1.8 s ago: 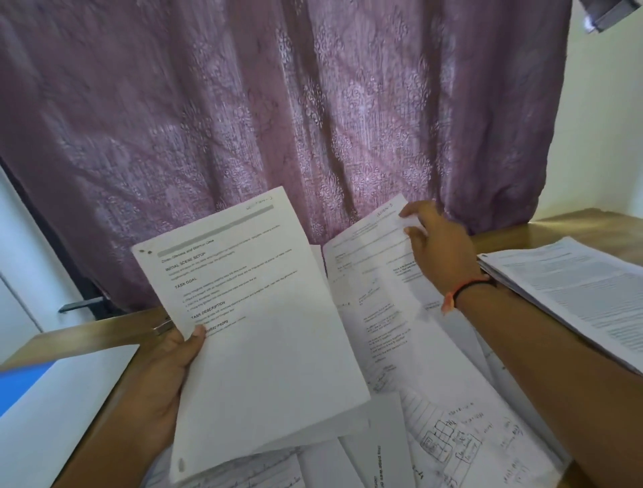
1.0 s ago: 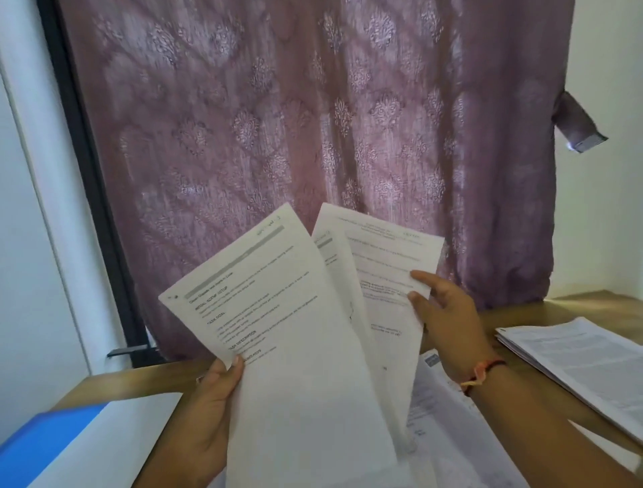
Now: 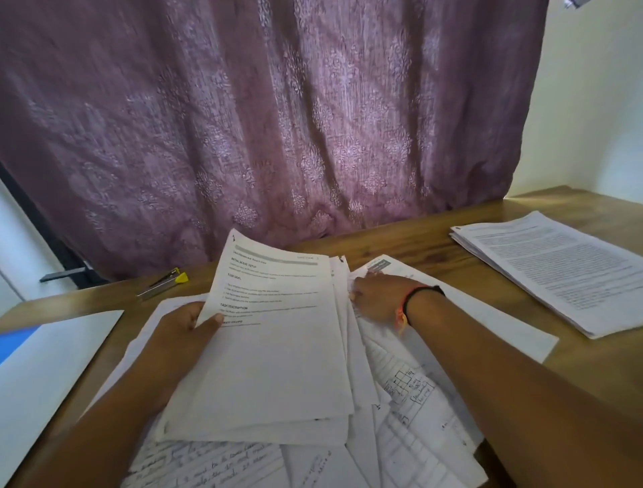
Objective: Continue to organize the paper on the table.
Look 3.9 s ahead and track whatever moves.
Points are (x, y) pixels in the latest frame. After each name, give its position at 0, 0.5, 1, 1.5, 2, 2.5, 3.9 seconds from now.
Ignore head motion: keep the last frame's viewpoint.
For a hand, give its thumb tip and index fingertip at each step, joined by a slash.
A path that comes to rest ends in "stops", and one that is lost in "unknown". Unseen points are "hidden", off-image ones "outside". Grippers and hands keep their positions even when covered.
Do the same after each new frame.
stack of printed papers: (273, 347) (268, 343) (265, 343) (256, 327) (242, 301) (235, 303) (233, 298)
Change Bed Sheets printed page: (462, 307) (445, 318) (437, 302) (401, 206) (351, 81) (353, 118) (325, 210)
left hand: (222, 309)/(229, 303) (221, 315)/(229, 308) (221, 314)/(229, 311) (207, 305)/(218, 294) (186, 291)/(192, 273) (177, 293)/(184, 280) (174, 290)/(181, 275)
right hand: (355, 296)/(358, 298) (370, 282)/(384, 269) (399, 275)/(412, 268) (447, 181)/(447, 155) (412, 144)/(428, 98) (399, 169)/(428, 112) (360, 222)/(359, 185)

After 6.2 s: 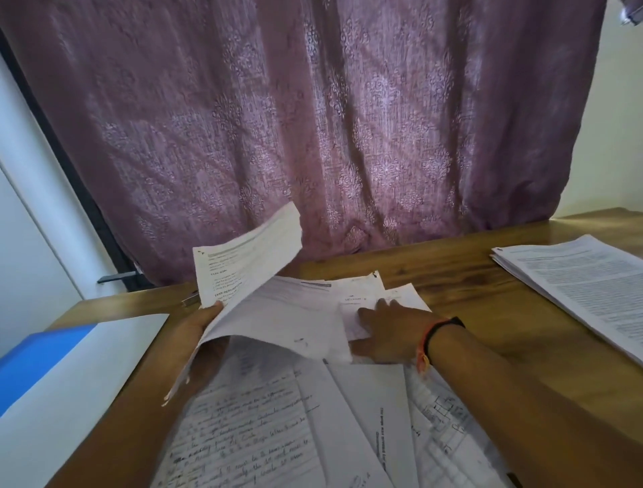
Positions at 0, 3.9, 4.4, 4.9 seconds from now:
stack of printed papers: (256, 297) hidden (268, 296) (291, 325)
handwritten lined sheet: (246, 423) (270, 410) (262, 437) (262, 437)
printed sheet with handwritten equations: (337, 428) (367, 476) (370, 436) (370, 436)
right hand: (342, 345)/(362, 319) (322, 374)/(311, 336) (337, 282)/(321, 287) (335, 293)/(330, 277)

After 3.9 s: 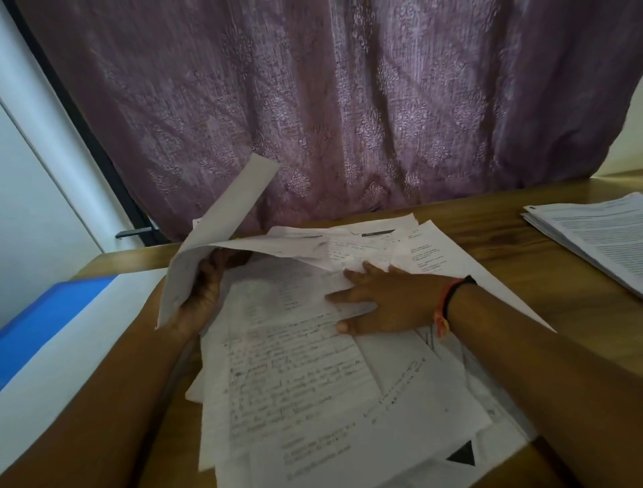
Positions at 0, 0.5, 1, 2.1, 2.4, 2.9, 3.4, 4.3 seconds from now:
stack of printed papers: hidden (283, 248) (307, 278) (373, 216) (368, 220) (365, 222) (362, 219) (362, 214)
printed sheet with grey header bar: hidden hidden hidden (369, 290) (369, 290) (369, 290) (366, 311) (370, 313)
handwritten lined sheet: (286, 357) (279, 381) (279, 381) (258, 393) (251, 394) (224, 346) (199, 367) (237, 372)
printed sheet with handwritten equations: (382, 423) (387, 386) (387, 386) (367, 422) (355, 437) (325, 439) (317, 449) (345, 382)
right hand: (339, 327)/(327, 290) (356, 234)/(338, 240) (353, 246)/(349, 230) (395, 244)/(383, 240) (397, 245)/(381, 238) (395, 247)/(379, 240) (393, 245)/(381, 239) (399, 245)/(383, 239)

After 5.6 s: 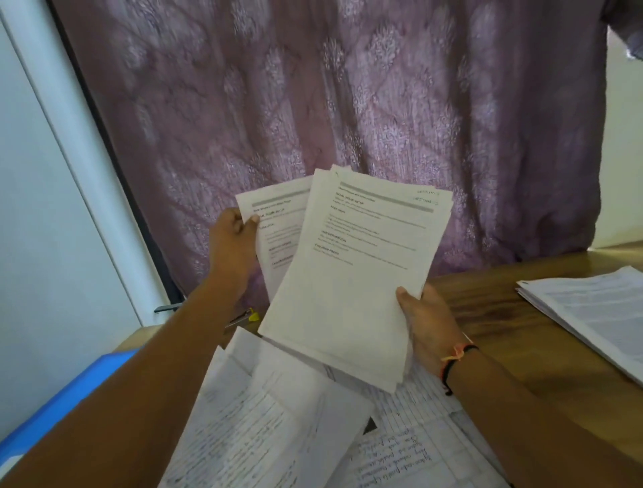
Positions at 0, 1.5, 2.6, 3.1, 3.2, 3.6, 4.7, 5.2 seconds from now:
stack of printed papers: (357, 274) (335, 327) (324, 362) (323, 365) (323, 365) (319, 358) (333, 379) (338, 380)
printed sheet with grey header bar: (279, 226) (257, 305) (354, 238) (365, 226) (367, 223) (377, 213) (381, 223) (373, 228)
left hand: (255, 214)/(254, 221) (244, 298)/(274, 300) (275, 326)/(273, 315) (268, 318)/(259, 315) (267, 319)/(261, 316) (258, 320)/(266, 313) (290, 344)/(292, 322) (293, 351)/(286, 333)
right hand: (397, 287)/(393, 277) (374, 315)/(364, 312) (403, 291)/(386, 252) unknown

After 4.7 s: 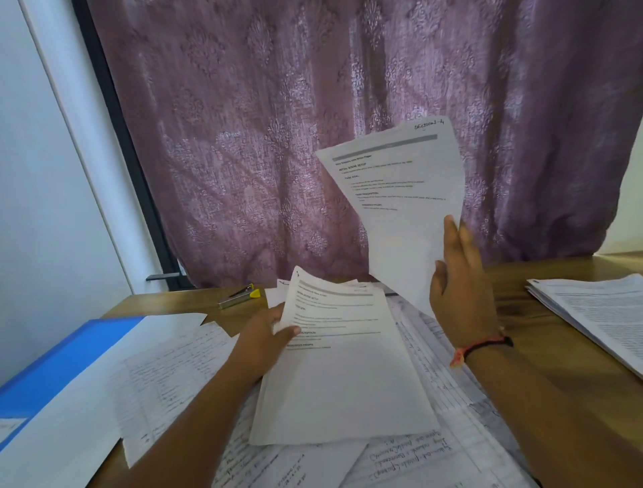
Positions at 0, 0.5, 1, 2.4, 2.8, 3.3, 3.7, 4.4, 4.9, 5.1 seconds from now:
stack of printed papers: (342, 362) (344, 364) (343, 365) (345, 380) (346, 400) (349, 409) (350, 410) (347, 406) (334, 390) (327, 388)
printed sheet with grey header bar: (407, 206) (398, 211) (396, 218) (396, 261) (386, 281) (388, 280) (389, 282) (391, 278) (416, 278) (417, 278)
left hand: (299, 325)/(301, 302) (300, 332)/(292, 312) (302, 336)/(278, 296) (306, 337)/(296, 314) (310, 350)/(300, 328) (315, 364)/(294, 311) (318, 362)/(300, 318) (318, 361)/(298, 317) (301, 355)/(305, 302) (299, 354)/(303, 300)
right hand: (439, 261)/(450, 220) (432, 265)/(441, 223) (432, 263)/(441, 222) (422, 298)/(432, 274) (424, 308)/(421, 294) (424, 309)/(417, 296) (423, 311)/(415, 299) (422, 304)/(423, 291) (432, 281)/(435, 256) (441, 280)/(439, 255)

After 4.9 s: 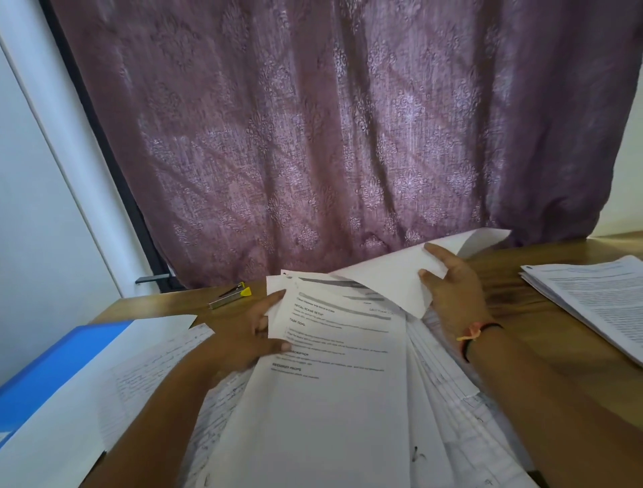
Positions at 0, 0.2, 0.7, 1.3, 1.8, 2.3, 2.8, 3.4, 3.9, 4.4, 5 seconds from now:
stack of printed papers: (327, 387) (318, 386) (314, 397) (316, 386) (315, 374) (304, 351) (303, 356) (309, 359) (309, 317) (325, 224) (326, 279)
printed sheet with grey header bar: (407, 270) (408, 269) (406, 278) (413, 272) (417, 274) (394, 290) (387, 331) hidden hidden hidden hidden
left hand: (291, 353)/(294, 299) (289, 352)/(292, 297) (286, 357)/(299, 314) (277, 355)/(292, 309) (283, 333)/(287, 296) (265, 313)/(270, 298) (265, 311)/(266, 300) (279, 317)/(281, 300) (262, 285)/(254, 264) (273, 271)/(278, 255) (287, 294)/(290, 275)
right hand: (423, 271)/(426, 246) (432, 270)/(430, 245) (434, 282)/(424, 257) (440, 277)/(440, 250) (424, 277)/(428, 252) (400, 294)/(396, 258) (378, 314)/(380, 297) (369, 307)/(361, 326) (349, 297)/(351, 279) (376, 260)/(382, 241) (379, 264)/(372, 268)

